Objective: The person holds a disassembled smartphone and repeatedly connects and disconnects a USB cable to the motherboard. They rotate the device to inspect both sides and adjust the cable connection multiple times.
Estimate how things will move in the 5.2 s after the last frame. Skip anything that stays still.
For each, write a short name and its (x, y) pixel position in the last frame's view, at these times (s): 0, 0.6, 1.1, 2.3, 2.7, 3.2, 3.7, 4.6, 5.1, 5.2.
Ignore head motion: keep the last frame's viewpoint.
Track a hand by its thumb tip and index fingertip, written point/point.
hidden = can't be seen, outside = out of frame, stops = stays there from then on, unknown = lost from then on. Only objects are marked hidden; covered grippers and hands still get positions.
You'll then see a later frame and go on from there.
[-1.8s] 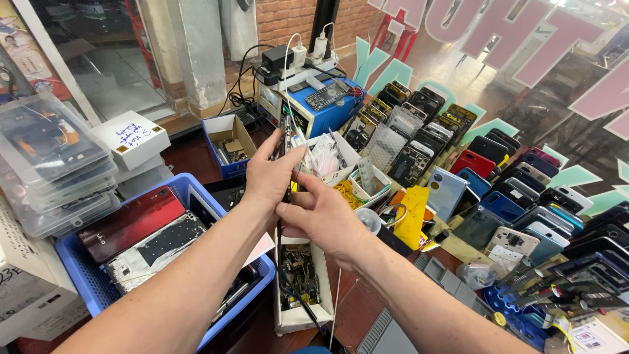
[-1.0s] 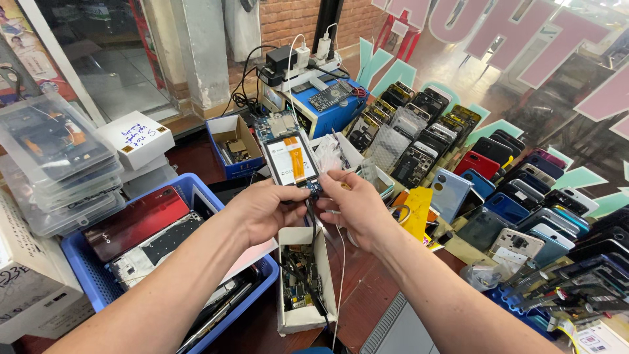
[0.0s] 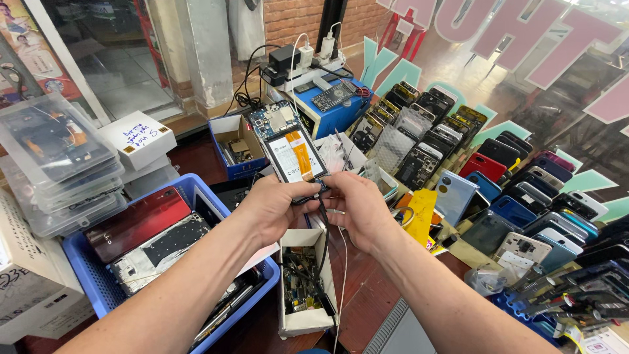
disassembled smartphone with white battery and orange ribbon: (290, 149) (291, 162) (277, 168) (237, 153) (250, 128) (275, 141) (275, 136) (276, 138) (273, 142) (271, 141)
black USB cable: (321, 265) (323, 266) (317, 271) (305, 253) (326, 239) (316, 231) (325, 228) stops
left hand: (315, 186)/(317, 173) (316, 188)/(315, 182) (304, 194)/(304, 188) (269, 172)/(267, 167) (278, 141)/(275, 140) (301, 147)/(300, 147) (302, 147)/(301, 145) (307, 157)/(307, 154) stops
right hand: (331, 179)/(326, 181) (326, 187)/(322, 188) (313, 193)/(310, 194) (272, 195)/(283, 189) (319, 164)/(312, 164) (327, 156)/(320, 166) (321, 161)/(314, 175) (320, 162)/(318, 178) (316, 165)/(314, 182) (316, 165)/(312, 183)

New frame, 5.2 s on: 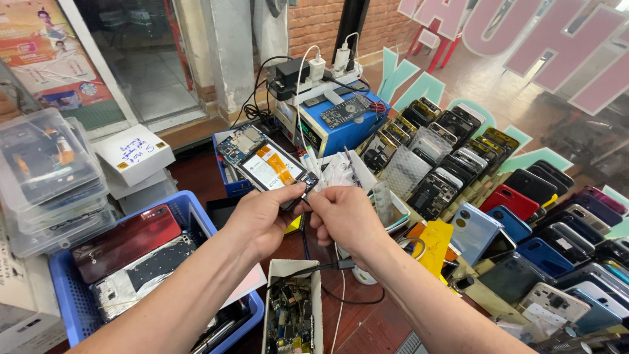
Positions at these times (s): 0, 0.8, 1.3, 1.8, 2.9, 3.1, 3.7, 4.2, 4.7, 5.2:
disassembled smartphone with white battery and orange ribbon: (266, 165) (236, 174) (230, 175) (237, 173) (268, 175) (277, 176) (272, 172) (278, 175) (279, 174) (269, 180)
black USB cable: (319, 267) (291, 269) (290, 272) (297, 267) (312, 266) (313, 266) (312, 265) (311, 263) (308, 263) (298, 269)
left hand: (300, 187)/(300, 182) (271, 193)/(269, 187) (260, 198)/(262, 195) (269, 203)/(269, 193) (295, 214)/(295, 203) (296, 218)/(298, 208) (296, 210)/(298, 198) (300, 219)/(300, 205) (296, 220)/(296, 207) (284, 211)/(289, 197)
right hand: (311, 196)/(306, 215) (270, 217)/(283, 218) (269, 217)/(280, 220) (292, 197)/(294, 189) (307, 205)/(312, 185) (311, 208)/(314, 186) (309, 202)/(312, 185) (307, 213)/(314, 191) (303, 213)/(307, 195) (298, 204)/(298, 199)

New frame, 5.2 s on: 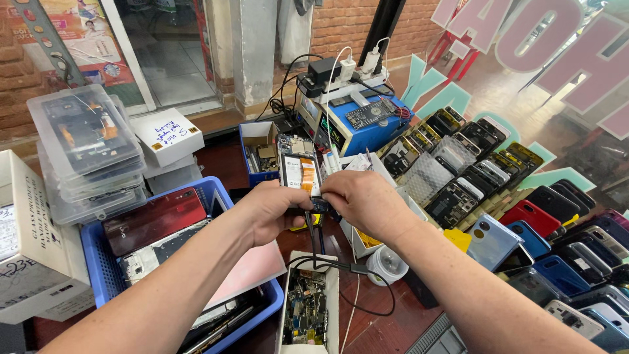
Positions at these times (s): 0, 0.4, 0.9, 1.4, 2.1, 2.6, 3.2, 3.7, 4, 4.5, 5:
left hand: (310, 204)/(314, 191) (312, 205)/(315, 200) (311, 213)/(316, 208) (313, 213)/(315, 210) (311, 198)/(314, 194) (310, 199)/(312, 195) (310, 199)/(312, 195) (310, 200)/(312, 195) (311, 200)/(313, 194) (311, 197)/(312, 190) (318, 203)/(324, 192)
right hand: (326, 198)/(326, 193) (324, 210)/(326, 204) (323, 217)/(324, 212) (322, 223)/(330, 221) (331, 206)/(329, 191) (328, 213)/(327, 199) (327, 213)/(325, 199) (328, 213)/(325, 199) (327, 215)/(326, 202) (329, 217)/(324, 201) (337, 191)/(337, 187)

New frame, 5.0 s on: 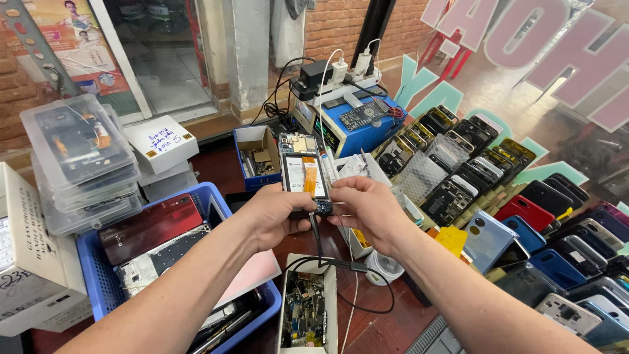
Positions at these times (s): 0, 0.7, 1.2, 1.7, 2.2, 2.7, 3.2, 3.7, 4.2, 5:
disassembled smartphone with white battery and orange ribbon: (304, 173) (308, 172) (308, 171) (310, 171) (312, 165) (313, 167) (312, 171) (317, 176) (308, 194) (315, 218)
black USB cable: (322, 262) (326, 263) (328, 263) (330, 267) (330, 263) (330, 264) (331, 264) (328, 265) (334, 271) (342, 274)
left hand: (314, 204)/(320, 193) (319, 205)/(324, 194) (319, 203)/(324, 191) (322, 206)/(328, 193) (322, 203)/(325, 188) (323, 206)/(326, 192) (323, 210)/(326, 193) (325, 217)/(330, 200) (302, 183)/(309, 186) (317, 191)/(317, 188)
right hand: (333, 191)/(332, 188) (330, 198)/(333, 188) (333, 196)/(333, 185) (332, 201)/(332, 187) (334, 197)/(331, 187) (338, 201)/(332, 191) (337, 203)/(333, 194) (330, 207)/(328, 193) (327, 222)/(320, 215) (327, 192)/(326, 192)

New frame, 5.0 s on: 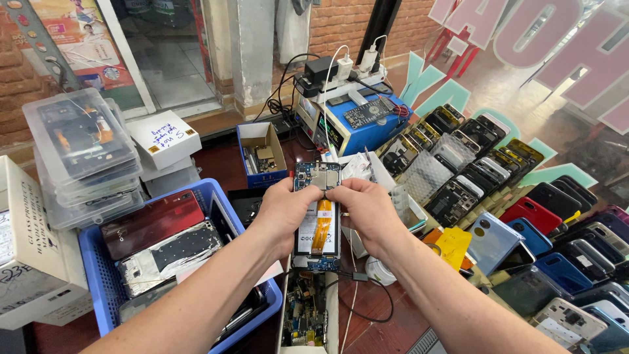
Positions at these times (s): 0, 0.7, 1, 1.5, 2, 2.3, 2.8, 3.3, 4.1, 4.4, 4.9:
disassembled smartphone with white battery and orange ribbon: (317, 218) (302, 224) (294, 227) (287, 226) (291, 226) (292, 223) (295, 225) (290, 223) (293, 222) (297, 220) (299, 214)
black USB cable: (343, 275) (340, 282) (337, 287) (335, 295) (336, 293) (338, 291) (339, 291) (338, 289) (340, 289) stops
left hand: (319, 190)/(320, 187) (305, 195)/(304, 193) (295, 198)/(295, 194) (287, 198)/(290, 195) (290, 199)/(292, 193) (292, 197)/(292, 192) (293, 197)/(295, 193) (288, 195)/(291, 193) (291, 196)/(293, 191) (292, 198)/(291, 188) (291, 199)/(294, 186)
right hand: (330, 191)/(329, 192) (313, 196)/(312, 199) (304, 198)/(304, 201) (299, 198)/(295, 196) (301, 199)/(300, 196) (303, 195)/(301, 193) (301, 197)/(300, 194) (307, 195)/(300, 188) (305, 191)/(304, 188) (311, 196)/(316, 170) (302, 195)/(315, 172)

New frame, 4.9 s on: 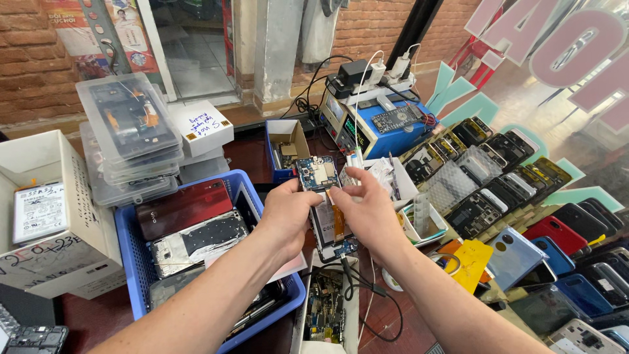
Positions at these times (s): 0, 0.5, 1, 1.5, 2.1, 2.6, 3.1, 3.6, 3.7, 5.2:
disassembled smartphone with white battery and orange ribbon: (327, 210) (347, 209) (360, 209) (371, 214) stops
black USB cable: (363, 283) (363, 285) (368, 287) (375, 290) stops
left hand: (321, 195)/(324, 183) (336, 199)/(348, 184) (346, 194)/(354, 172) (358, 199)/(371, 181) stops
right hand: (333, 192)/(346, 172) (351, 179)/(339, 186) (359, 177)/(345, 180) (369, 181)/(352, 186) stops

